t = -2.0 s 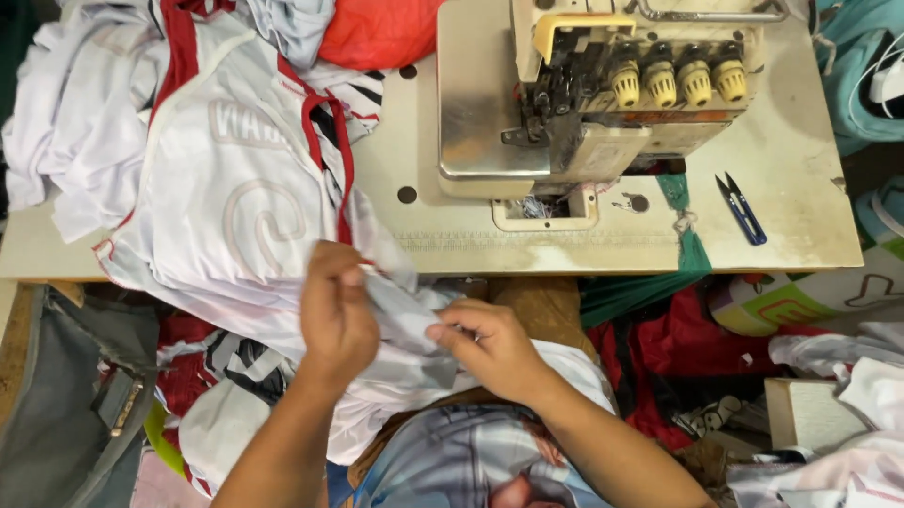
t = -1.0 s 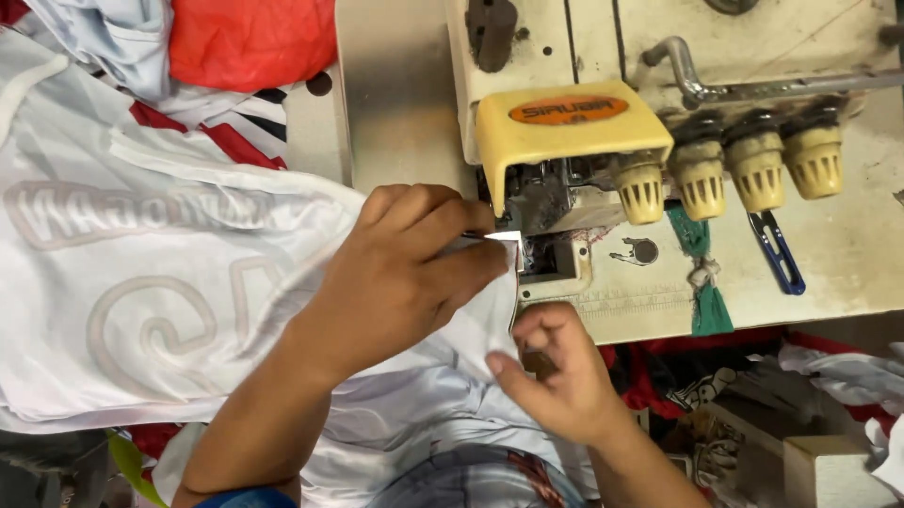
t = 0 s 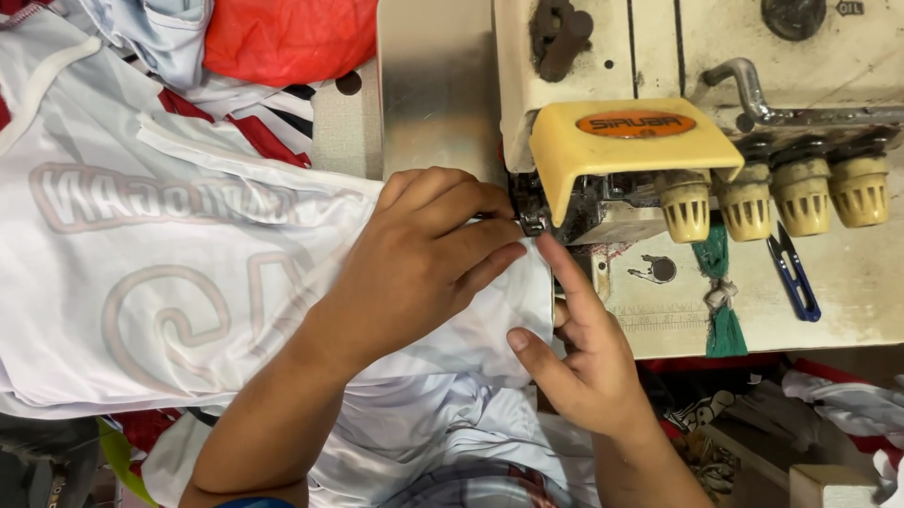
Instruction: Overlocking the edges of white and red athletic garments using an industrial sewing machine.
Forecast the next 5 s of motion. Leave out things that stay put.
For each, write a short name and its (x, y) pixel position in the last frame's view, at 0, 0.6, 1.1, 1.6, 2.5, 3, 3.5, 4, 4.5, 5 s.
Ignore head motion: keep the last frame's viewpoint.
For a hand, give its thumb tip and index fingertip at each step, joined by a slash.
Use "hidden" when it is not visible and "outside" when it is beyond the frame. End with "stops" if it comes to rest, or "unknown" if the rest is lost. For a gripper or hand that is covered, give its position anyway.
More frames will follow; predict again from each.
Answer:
white jersey with red trim, name and number: (212, 261) (220, 257) (220, 258) (184, 236) (181, 295) (187, 297) (180, 302) (174, 301) (183, 309) (183, 299)
blue thread snips: (794, 274) (794, 274) (794, 274) (794, 274) (687, 327) (422, 312) (417, 335) (410, 335) (395, 335) (438, 332)
left hand: (523, 246)/(514, 237) (520, 244)/(509, 231) (469, 84)/(469, 87) outside (321, 283)/(337, 299) (304, 301)/(323, 294) (296, 312)/(314, 304) (311, 316)/(319, 309) (317, 320)/(327, 318) (325, 318)/(334, 319)
right hand: (516, 335)/(545, 239) (533, 411)/(532, 413) (523, 371)/(515, 378) (546, 355)/(542, 348) (706, 345)/(689, 329) (412, 339)/(416, 293) (403, 351)/(400, 310) (396, 346)/(393, 308) (388, 345)/(385, 308) (434, 341)/(437, 306)

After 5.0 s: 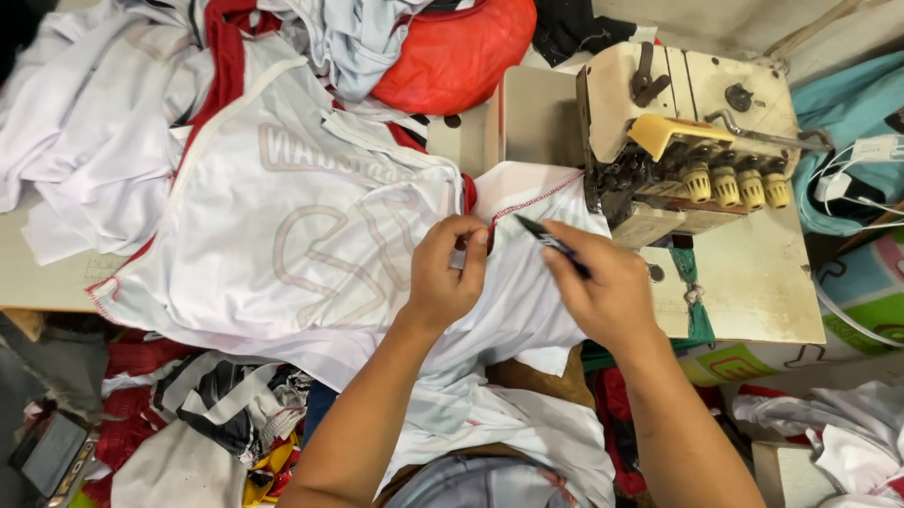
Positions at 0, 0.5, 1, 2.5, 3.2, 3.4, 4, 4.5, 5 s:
white jersey with red trim, name and number: (339, 233) (356, 232) (380, 242) (378, 212) (400, 199) (394, 196) (386, 195) (384, 198) (326, 203)
blue thread snips: (552, 244) (733, 277) (744, 276) stops
left hand: (480, 230)/(485, 232) (397, 353)/(401, 347) (385, 369)/(398, 375) (568, 151)/(562, 109) (581, 193)/(573, 156) (574, 168)/(567, 114) (556, 111)/(562, 76) (570, 137)/(572, 95) (536, 58)/(517, 67)
right hand: (549, 251)/(555, 226) (730, 281)/(737, 264) (591, 281)/(594, 287) (585, 299)/(573, 302) (577, 310)/(572, 331) (575, 299)/(572, 320) (590, 264)/(578, 283) (586, 240)/(592, 275) (698, 256)/(695, 258)

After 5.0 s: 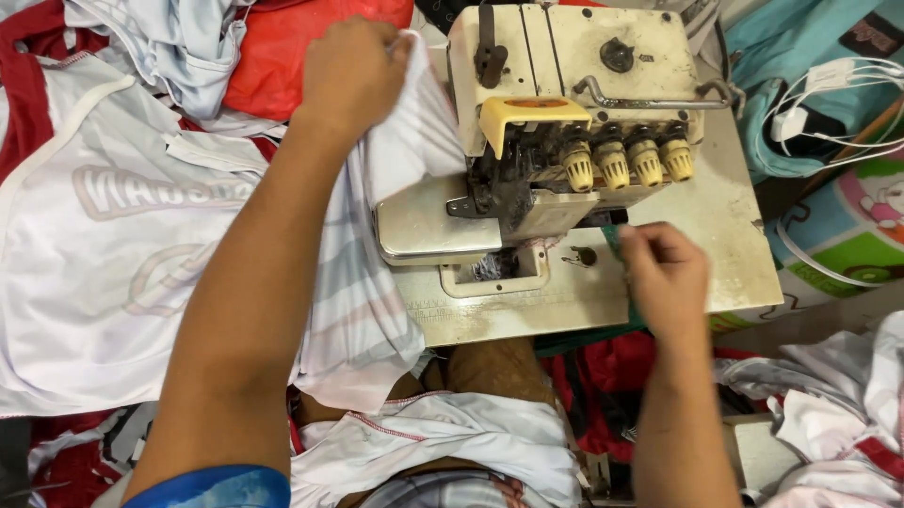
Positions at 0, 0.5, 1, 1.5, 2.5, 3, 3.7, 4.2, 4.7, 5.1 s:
white jersey with red trim, name and number: (205, 233) (142, 256) (173, 265) (161, 275) (197, 340) (214, 405) (140, 273) stops
blue thread snips: (676, 258) (675, 261) (474, 229) (500, 223) (690, 234) stops
left hand: (403, 37)/(390, 49) (213, 212)/(219, 192) (266, 315)/(285, 303) (263, 318)/(284, 308) (514, 507)/(538, 492) (407, 499)/(386, 472) (44, 320)/(82, 269) outside outside outside/(35, 270)
right hand: (620, 241)/(618, 243) (664, 271)/(672, 257) (468, 244)/(482, 216) (490, 236)/(498, 215) (535, 409)/(536, 339) unknown

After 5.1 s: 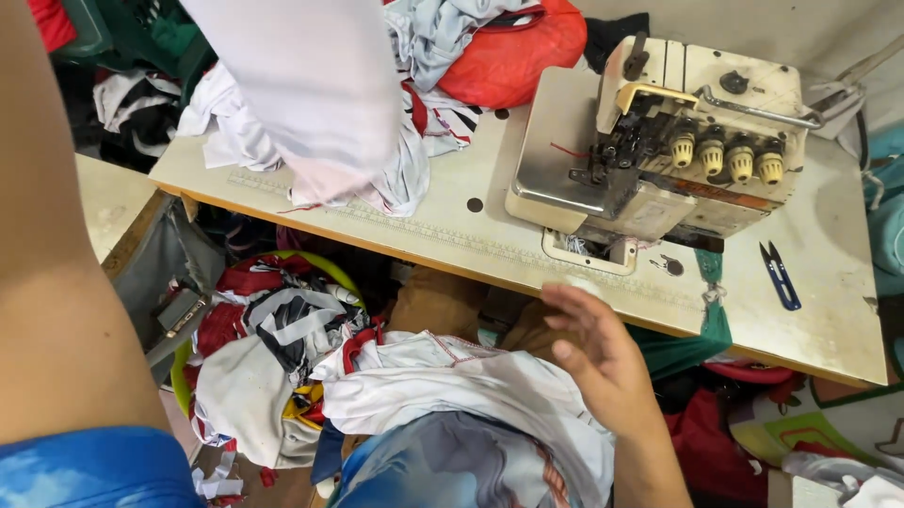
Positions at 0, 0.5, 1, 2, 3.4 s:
white jersey with red trim and large number: (318, 92) (480, 268) (425, 335) (423, 170) (447, 151)
left hand: (383, 67)/(397, 79) (517, 333)/(527, 323) (433, 354)/(440, 351) (596, 192)/(596, 186) (585, 185)/(588, 183)
right hand: (559, 345)/(558, 292) (497, 346)/(515, 297) (486, 381)/(472, 371) (573, 307)/(575, 269) (602, 226)/(606, 191)

